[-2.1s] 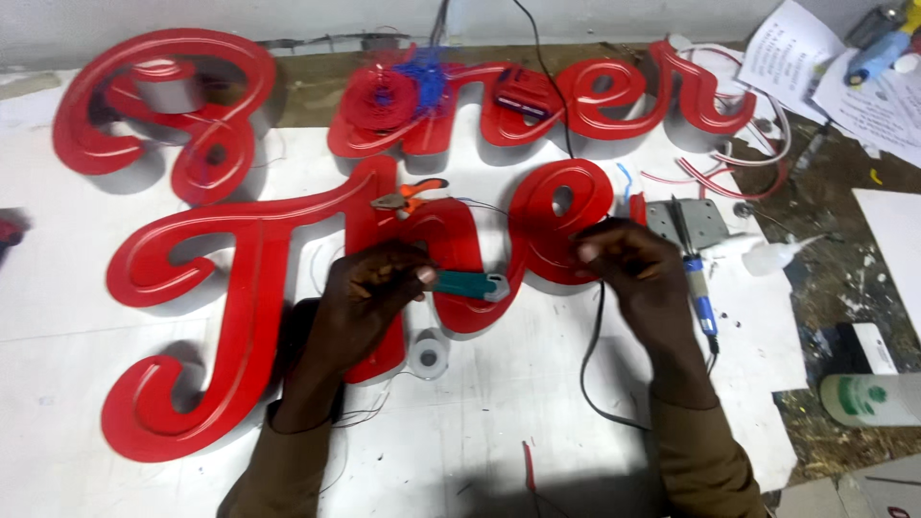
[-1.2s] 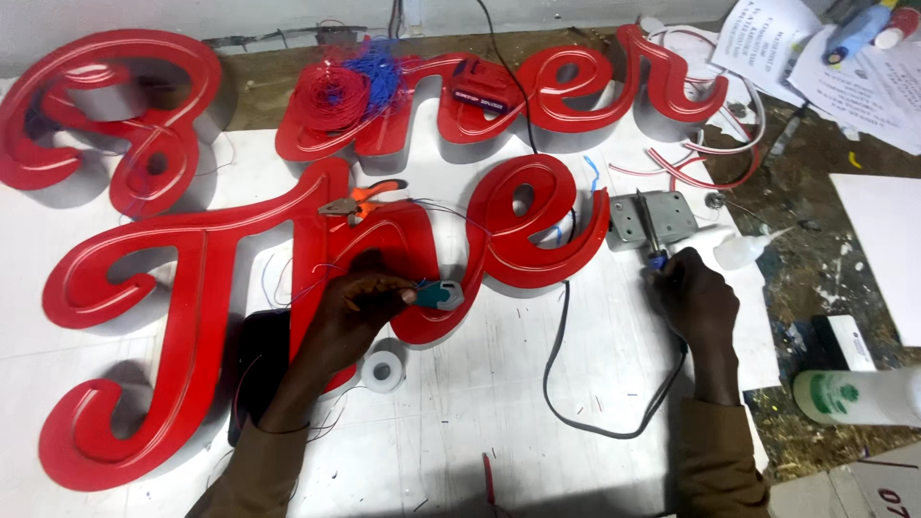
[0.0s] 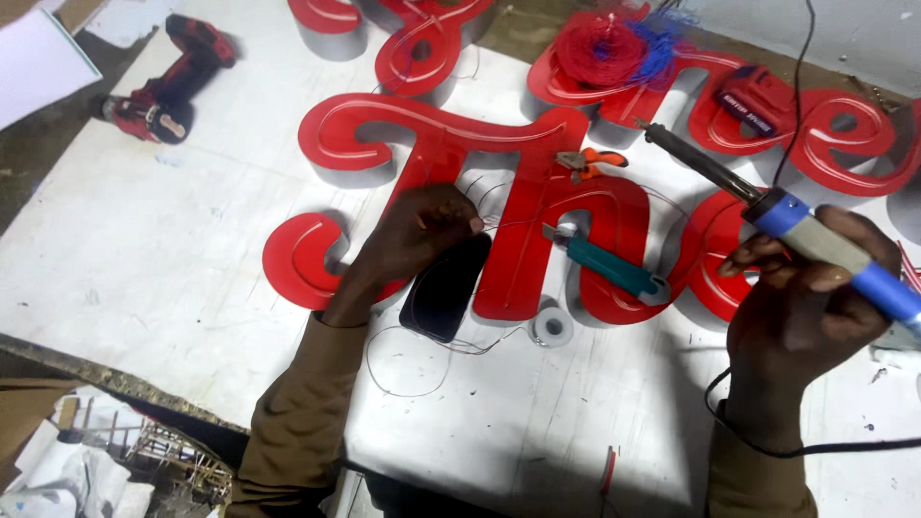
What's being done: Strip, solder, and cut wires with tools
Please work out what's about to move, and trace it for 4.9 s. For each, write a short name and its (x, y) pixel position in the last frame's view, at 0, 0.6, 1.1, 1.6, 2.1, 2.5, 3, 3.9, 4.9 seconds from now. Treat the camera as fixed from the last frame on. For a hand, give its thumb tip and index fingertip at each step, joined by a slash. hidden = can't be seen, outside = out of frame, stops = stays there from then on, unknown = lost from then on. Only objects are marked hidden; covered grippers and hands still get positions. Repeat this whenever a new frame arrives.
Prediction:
blue soldering iron: (784, 217) (708, 295) (716, 325) (644, 361) (625, 370) (615, 368) (604, 369) (597, 370) (592, 374)
thin red and blue wires: (486, 219) (505, 228) (505, 235) (471, 247) (469, 248) stops
left hand: (480, 226)/(479, 224) (500, 277)/(500, 275) (490, 291)/(487, 291) (505, 317)/(503, 319) (500, 323)/(501, 316) (506, 320)/(502, 315) (504, 319)/(502, 313) (502, 316)/(500, 315) (508, 318)/(507, 302)
right hand: (836, 268)/(828, 225) (746, 337)/(742, 292) (742, 352)/(732, 314) (643, 378)/(658, 358) (631, 384)/(648, 370) (623, 384)/(632, 364) (610, 388)/(621, 369) (602, 397)/(613, 374) (596, 403)/(602, 380)

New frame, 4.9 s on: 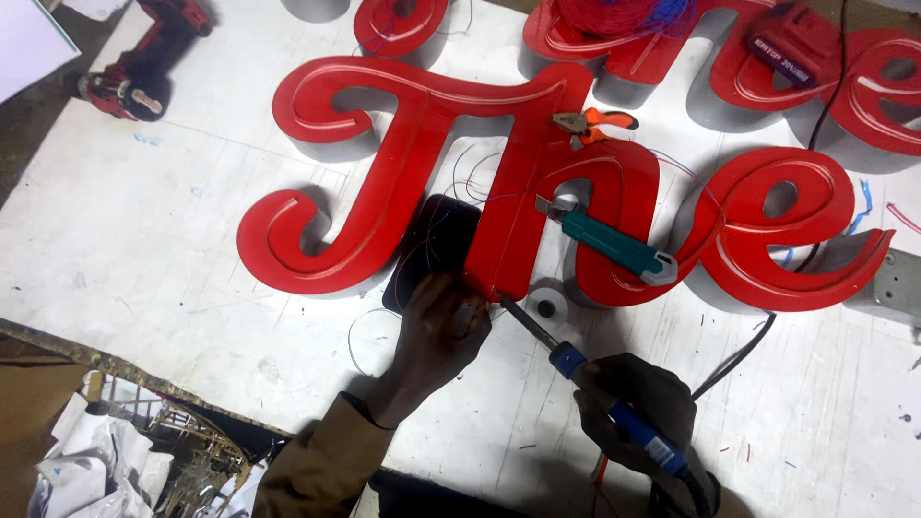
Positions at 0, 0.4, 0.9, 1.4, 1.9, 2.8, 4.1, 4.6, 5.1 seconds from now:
blue soldering iron: (576, 367) (577, 370) (575, 369) (579, 372) (579, 373) (591, 366) (600, 362) (579, 375) (574, 373)
left hand: (487, 307)/(483, 290) (490, 308)/(483, 292) (478, 307)/(482, 305) (485, 307)/(480, 303) (487, 305)/(482, 296) (472, 287)/(461, 272) (476, 305)/(482, 301) (479, 306)/(476, 303) (489, 305)/(480, 305)
right hand: (584, 397)/(591, 373) (585, 400)/(590, 379) (584, 400)/(585, 382) (588, 400)/(593, 382) (590, 401)/(593, 381) (600, 394)/(615, 369) (608, 385)/(626, 367) (588, 404)/(596, 381) (580, 401)/(589, 381)

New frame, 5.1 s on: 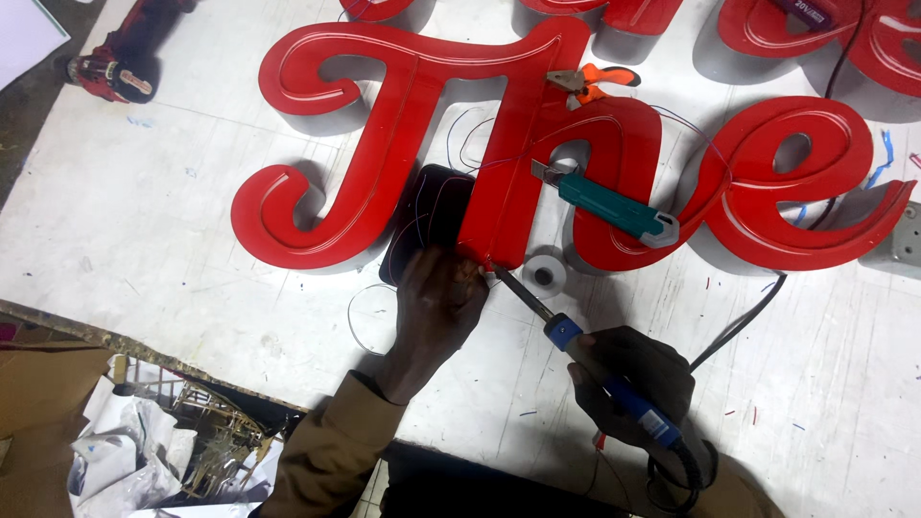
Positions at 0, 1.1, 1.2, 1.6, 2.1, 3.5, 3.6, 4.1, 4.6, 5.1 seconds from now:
blue soldering iron: (570, 338) (566, 337) (566, 337) (565, 339) (565, 342) (584, 344) (584, 345) (587, 340) stops
left hand: (483, 273)/(474, 273) (479, 272)/(468, 280) (479, 273)/(467, 278) (483, 270)/(468, 273) (480, 270)/(467, 277) (479, 272)/(472, 274) (477, 274)/(472, 276) (476, 273)/(467, 274) (478, 254)/(462, 270) (473, 253)/(467, 264)
right hand: (577, 366)/(585, 345) (574, 367)/(578, 346) (573, 367)/(578, 346) (571, 369)/(577, 345) (567, 370)/(578, 348) (592, 371)/(594, 359) (593, 373)/(596, 354) (594, 368)/(603, 348) (596, 366)/(610, 344) (598, 366)/(611, 342)

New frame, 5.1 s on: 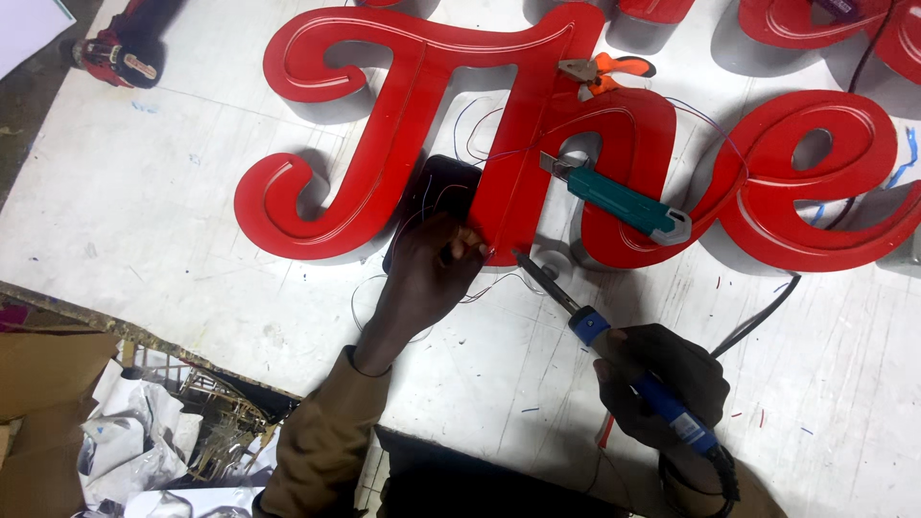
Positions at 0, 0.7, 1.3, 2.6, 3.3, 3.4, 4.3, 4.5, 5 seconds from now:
blue soldering iron: (597, 334) (600, 330) (603, 322) (715, 292) (812, 224) (808, 205) outside outside outside
thin red and blue wires: (450, 187) (449, 187) (457, 180) (493, 153) (486, 154) stops
left hand: (479, 246)/(472, 257) (478, 249)/(471, 258) (463, 253)/(474, 252) (487, 93)/(477, 83) (474, 130)/(473, 134) (470, 130)/(470, 138) (473, 136)/(465, 134) (469, 136)/(464, 136) (467, 131)/(465, 131)
right hand: (603, 363)/(617, 340) (607, 356)/(622, 332) (609, 342)/(625, 325) (696, 323)/(698, 298) (744, 270)/(759, 235) (732, 274)/(787, 208) (917, 328)/(907, 295) outside/(902, 317) (920, 330)/outside

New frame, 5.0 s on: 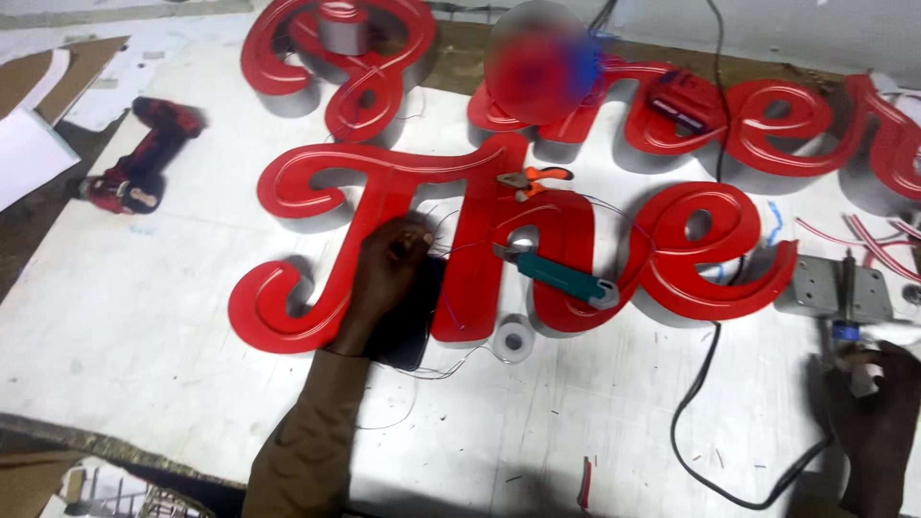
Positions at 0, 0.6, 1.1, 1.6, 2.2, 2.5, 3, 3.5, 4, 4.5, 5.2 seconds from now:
teal utility knife: (557, 276) (557, 276) (550, 276) (539, 271) (623, 365) (616, 365) (631, 377) stops
thin red and blue wires: (443, 252) (441, 253) (442, 249) (417, 237) (426, 252) (443, 257) (434, 259) (442, 268) (493, 272) (521, 275) (562, 290)
left hand: (428, 236)/(427, 236) (430, 253)/(425, 223) (446, 243)/(446, 209) (402, 231)/(401, 216) (413, 240)/(418, 233) (439, 259)/(425, 228) (415, 241)/(386, 190) (421, 243)/(406, 200) (466, 278)/(476, 227) (470, 285)/(478, 227) (561, 289)/(563, 300)
right hand: (823, 366)/(847, 357) (703, 324)/(705, 320) (583, 326)/(581, 305) (574, 305)/(571, 279) (664, 377)/(642, 340) (662, 362)/(647, 336) (608, 351)/(595, 335) (600, 352)/(588, 341) (530, 319)/(531, 278) (545, 286)/(543, 275) (628, 340)/(623, 318)

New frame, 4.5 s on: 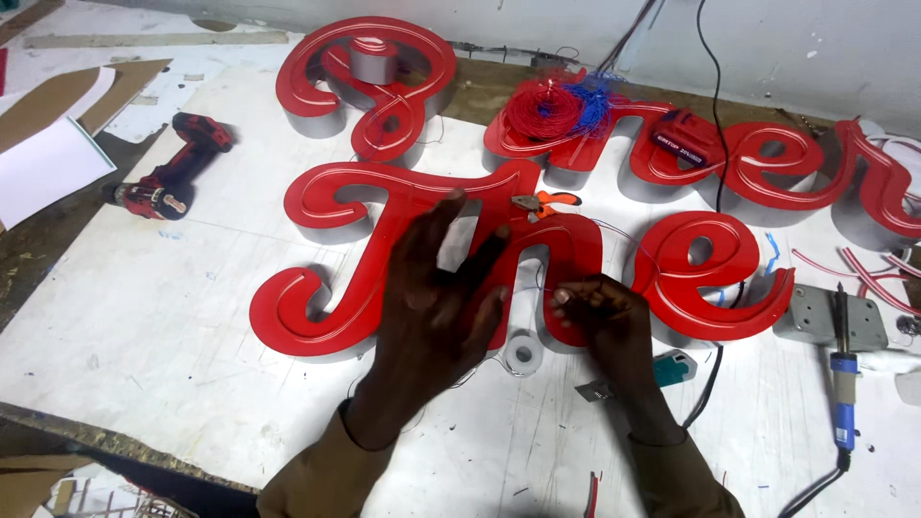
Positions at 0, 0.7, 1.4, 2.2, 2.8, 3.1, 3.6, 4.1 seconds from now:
teal utility knife: (659, 373) (659, 373) (637, 371) (590, 373) (568, 365) (565, 360) (569, 355) (582, 299)
thin red and blue wires: (535, 288) (576, 300) (545, 300) (483, 299) stops
left hand: (498, 282)/(508, 229) (575, 299)/(577, 310) (550, 311)/(557, 317) (548, 339)/(552, 336) (544, 327)/(544, 340) (546, 334)/(543, 350) (543, 335)/(542, 347) (548, 338)/(551, 341)
right hand: (558, 299)/(556, 288) (637, 354)/(632, 334) (628, 386)/(623, 359) (592, 408)/(595, 375) (570, 411)/(580, 378) (566, 408)/(573, 377) (573, 401)/(565, 383) (572, 337)/(593, 315)

